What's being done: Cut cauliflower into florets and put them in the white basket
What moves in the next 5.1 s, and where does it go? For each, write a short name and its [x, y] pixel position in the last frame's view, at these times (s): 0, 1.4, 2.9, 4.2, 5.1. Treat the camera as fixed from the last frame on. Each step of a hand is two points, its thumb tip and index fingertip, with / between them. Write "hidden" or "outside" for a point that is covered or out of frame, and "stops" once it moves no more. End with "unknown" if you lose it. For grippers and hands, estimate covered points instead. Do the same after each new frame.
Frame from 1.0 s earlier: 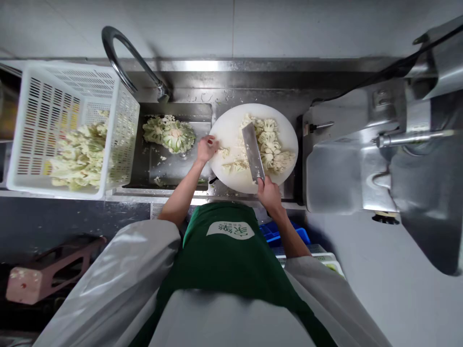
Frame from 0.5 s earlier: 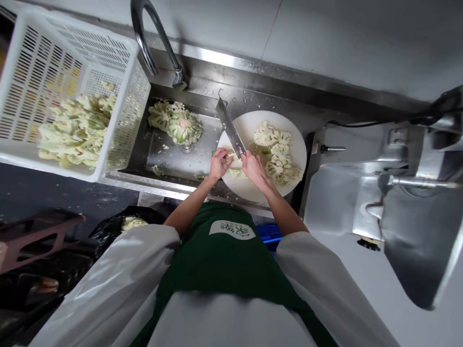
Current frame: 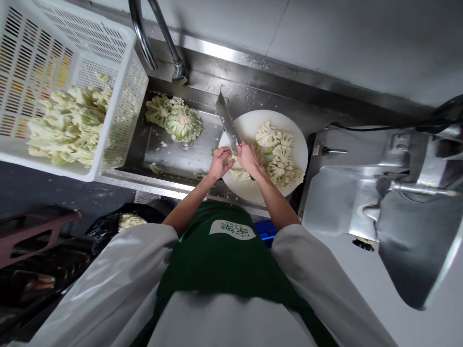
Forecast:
steel cleaver: [229, 123] [274, 151] [284, 165] [250, 172] [260, 176]
cauliflower piece: [234, 165] [246, 161] [245, 169] hidden hidden
left hand: [233, 160]/[232, 159] [235, 167]/[246, 161] [249, 179]/[246, 174] unknown
right hand: [239, 148]/[239, 149] [273, 178]/[270, 181] [279, 192]/[275, 194] [257, 195]/[256, 195] [265, 198]/[262, 199]

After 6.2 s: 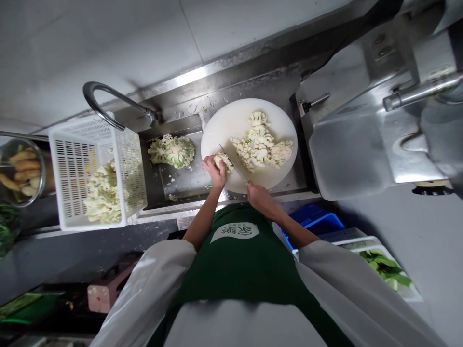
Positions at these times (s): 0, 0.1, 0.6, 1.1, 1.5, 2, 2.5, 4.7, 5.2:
steel cleaver: [236, 166] [238, 168] [243, 159] [239, 153] [219, 165] [227, 166] [239, 158] [214, 170] [242, 169]
large cauliflower piece: [223, 162] [223, 161] [232, 170] [228, 166] [231, 167] [230, 170] [229, 170] hidden [223, 168]
left hand: [220, 159]/[216, 155] [217, 157]/[215, 155] [225, 174]/[221, 163] [225, 167]/[217, 167] [226, 174]/[219, 175] [224, 170]/[219, 174] [225, 170]/[220, 178] unknown
right hand: [249, 188]/[248, 188] [252, 189]/[252, 190] [253, 182]/[254, 184] [247, 177]/[247, 177] [241, 192]/[240, 177] [249, 193]/[246, 180] [251, 189]/[251, 178] [243, 190]/[237, 176] [263, 194]/[261, 180]

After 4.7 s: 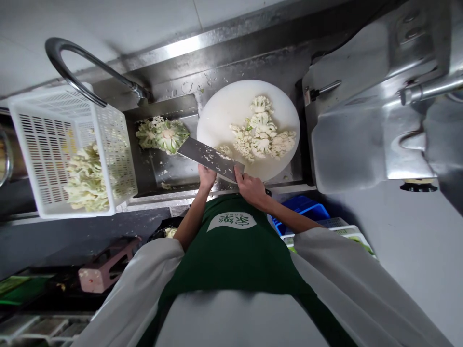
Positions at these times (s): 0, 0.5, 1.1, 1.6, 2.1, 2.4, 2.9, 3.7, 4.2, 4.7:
steel cleaver: [211, 159] [240, 160] [200, 163] [202, 153] [202, 156] [202, 155] [224, 126] [232, 132] [241, 139] [217, 141]
large cauliflower piece: hidden [221, 158] [223, 155] [222, 158] [224, 155] [223, 155] [224, 156] [211, 150] [227, 162] [227, 161]
right hand: [242, 181]/[235, 166] [262, 185]/[259, 171] [235, 179]/[227, 165] [234, 172]/[227, 156] [236, 174]/[228, 159] [236, 171]/[229, 158] [237, 161]/[234, 155] [242, 161]/[243, 168] [254, 164]/[255, 166] [238, 168]/[241, 169]

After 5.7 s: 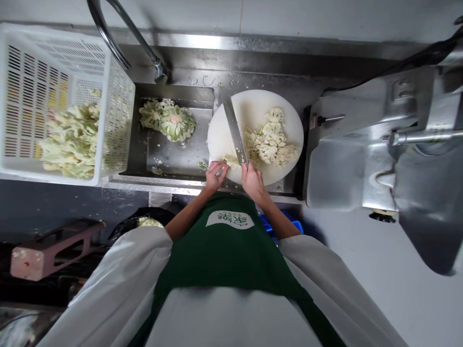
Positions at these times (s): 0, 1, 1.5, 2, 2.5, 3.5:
steel cleaver: [236, 133] [239, 133] [227, 125] [225, 134] [280, 121] [240, 138]
large cauliflower piece: [230, 161] [228, 158] [227, 155] [227, 155] [244, 154] [232, 160]
left hand: [228, 167]/[228, 167] [226, 163]/[228, 163] [223, 156]/[225, 157] [224, 156]/[226, 157] [246, 163]/[243, 156] [236, 167]/[233, 163]
right hand: [243, 164]/[243, 165] [245, 158]/[244, 161] [238, 161]/[239, 163] [234, 160]/[235, 162] [270, 157]/[269, 159] [246, 171]/[246, 173]

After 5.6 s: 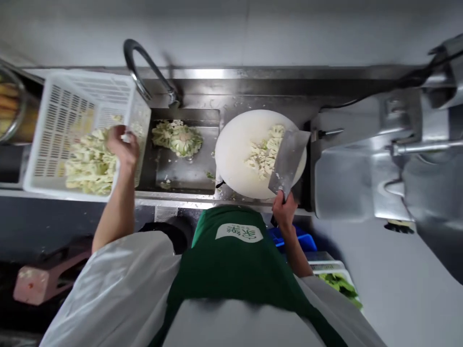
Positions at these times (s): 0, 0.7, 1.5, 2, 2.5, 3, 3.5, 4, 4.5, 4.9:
steel cleaver: [289, 162] [273, 154] [237, 147] [238, 138] [232, 143] [231, 143] [228, 145] [267, 130] [259, 127] [260, 128]
cauliflower piece: hidden [242, 161] [238, 164] [235, 165] [236, 166] [233, 169] [233, 172] [247, 155] [245, 157] [245, 158]
right hand: [280, 190]/[277, 196] [271, 184]/[269, 188] [248, 171]/[248, 174] [247, 170]/[247, 172] [243, 169]/[244, 171] [244, 175]/[245, 178] [239, 172]/[240, 174] [268, 158]/[266, 161] [262, 156]/[260, 160] [259, 159]/[258, 160]

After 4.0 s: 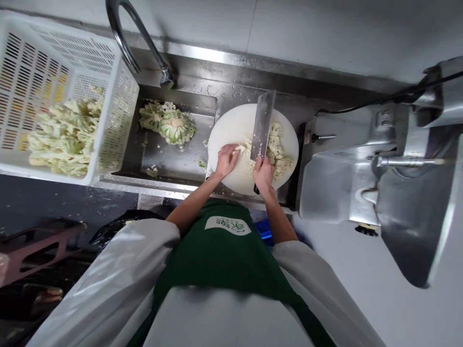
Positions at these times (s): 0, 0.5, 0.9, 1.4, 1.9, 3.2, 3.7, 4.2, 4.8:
steel cleaver: [263, 126] [255, 122] [256, 123] [254, 137] [285, 147] [252, 160] [242, 162] [240, 167] [235, 167]
cauliflower piece: [239, 149] [238, 152] [238, 153] [235, 157] [242, 158] [84, 117] outside hidden hidden
left hand: [239, 153]/[240, 148] [238, 155]/[237, 152] [239, 157]/[239, 154] [240, 162]/[236, 156] [246, 166]/[247, 153] [50, 90]/[92, 102] outside [104, 75]/[105, 73] [270, 162]/[270, 154]
right hand: [260, 155]/[258, 159] [254, 153]/[252, 156] [252, 155]/[250, 157] [250, 163]/[248, 166] [270, 178]/[263, 180] [249, 186]/[250, 193] [242, 189]/[244, 195] [245, 190]/[245, 194] [243, 191]/[243, 191]

